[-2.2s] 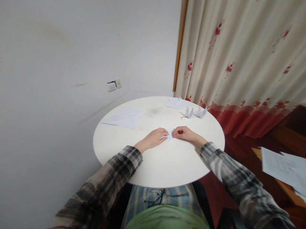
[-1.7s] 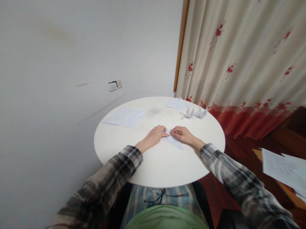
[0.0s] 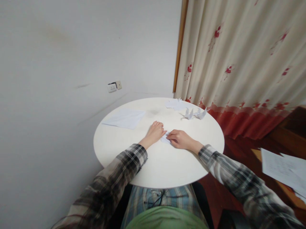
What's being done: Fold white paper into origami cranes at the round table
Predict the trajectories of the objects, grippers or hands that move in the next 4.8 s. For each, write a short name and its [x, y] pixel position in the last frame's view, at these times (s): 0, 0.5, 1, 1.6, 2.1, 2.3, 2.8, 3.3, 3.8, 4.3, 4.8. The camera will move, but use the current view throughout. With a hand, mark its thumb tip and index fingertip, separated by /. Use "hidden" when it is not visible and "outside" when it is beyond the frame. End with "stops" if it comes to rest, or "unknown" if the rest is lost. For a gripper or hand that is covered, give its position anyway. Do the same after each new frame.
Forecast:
partly folded white paper: [166, 137] [166, 137] [167, 135] [169, 135] [169, 135] [169, 134] [168, 136] [167, 136] [168, 133] stops
left hand: [166, 132]/[163, 133] [164, 131]/[161, 131] [162, 128]/[163, 127] [167, 133]/[166, 132] [167, 133]/[166, 130] [167, 133]/[169, 127] [167, 132]/[167, 127] [165, 131]/[163, 125] [164, 132]/[168, 128] [166, 134]/[169, 134] [169, 134]/[169, 134]
right hand: [172, 141]/[166, 140] [172, 141]/[166, 140] [172, 138]/[168, 137] [172, 137]/[169, 136] [173, 137]/[169, 136] [173, 137]/[169, 136] [173, 139]/[167, 137] [172, 138]/[167, 137] [170, 131]/[167, 132] [171, 131]/[169, 127] [171, 131]/[170, 125]

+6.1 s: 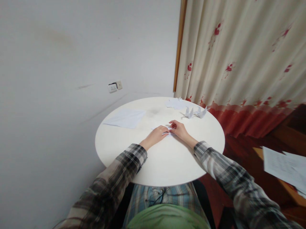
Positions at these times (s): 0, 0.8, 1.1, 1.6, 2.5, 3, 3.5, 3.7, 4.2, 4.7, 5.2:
left hand: [169, 134]/[170, 134] [167, 134]/[169, 133] [166, 134]/[168, 131] [166, 134]/[168, 132] [166, 133]/[166, 130] [166, 133]/[166, 133] [164, 130]/[163, 129] [164, 131]/[164, 131] [163, 128]/[163, 127] [162, 127]/[162, 126] [160, 127]/[159, 127]
right hand: [171, 131]/[169, 124] [171, 131]/[168, 129] [172, 131]/[168, 131] [171, 133]/[168, 133] [171, 132]/[169, 130] [170, 133]/[168, 133] [173, 129]/[170, 127] [173, 130]/[170, 128] [172, 128]/[171, 128] [174, 127]/[173, 126] [174, 127]/[173, 126]

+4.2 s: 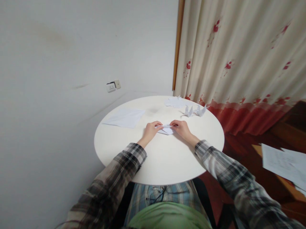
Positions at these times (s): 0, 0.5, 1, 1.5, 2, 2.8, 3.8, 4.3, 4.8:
left hand: [163, 127]/[162, 126] [161, 126]/[161, 125] [159, 125]/[158, 125] [155, 124]/[154, 125] [160, 126]/[160, 125] [157, 124]/[156, 124] [160, 127]/[162, 126] [157, 125]/[158, 125] [155, 125]/[155, 126]

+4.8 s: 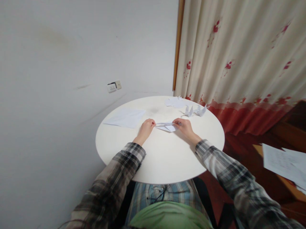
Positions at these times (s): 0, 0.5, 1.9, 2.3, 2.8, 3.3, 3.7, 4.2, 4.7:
left hand: [155, 125]/[156, 126] [155, 125]/[155, 126] [154, 121]/[154, 120] [166, 131]/[167, 129] [166, 132]/[167, 128] [164, 131]/[164, 131] [161, 129]/[161, 130] stops
right hand: [175, 124]/[173, 124] [174, 125]/[172, 124] [175, 124]/[173, 123] [170, 129]/[168, 128] [169, 132]/[167, 132] [171, 130]/[170, 130] [174, 128]/[174, 128] [176, 126]/[176, 127] [175, 124]/[175, 122]

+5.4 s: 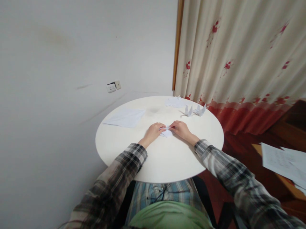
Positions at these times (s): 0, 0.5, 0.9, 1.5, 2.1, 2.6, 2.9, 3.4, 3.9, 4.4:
partly folded white paper: [167, 132] [166, 131] [166, 129] [169, 122] [166, 125] [165, 125] [165, 124] [164, 127] [167, 125] [171, 126]
left hand: [165, 130]/[166, 129] [164, 128]/[165, 128] [163, 125]/[164, 123] [159, 122]/[159, 121] [164, 124]/[161, 120] [164, 123]/[166, 123] [167, 127]/[164, 123] [165, 130]/[161, 122] [168, 132]/[167, 120] [166, 132]/[169, 128]
right hand: [169, 129]/[169, 129] [169, 129]/[169, 129] [171, 127]/[170, 127] [172, 124]/[172, 122] [168, 128]/[168, 124] [167, 128]/[168, 126] [166, 128]/[167, 126] [169, 126]/[167, 124] [168, 126]/[169, 121] [177, 120]/[179, 116]

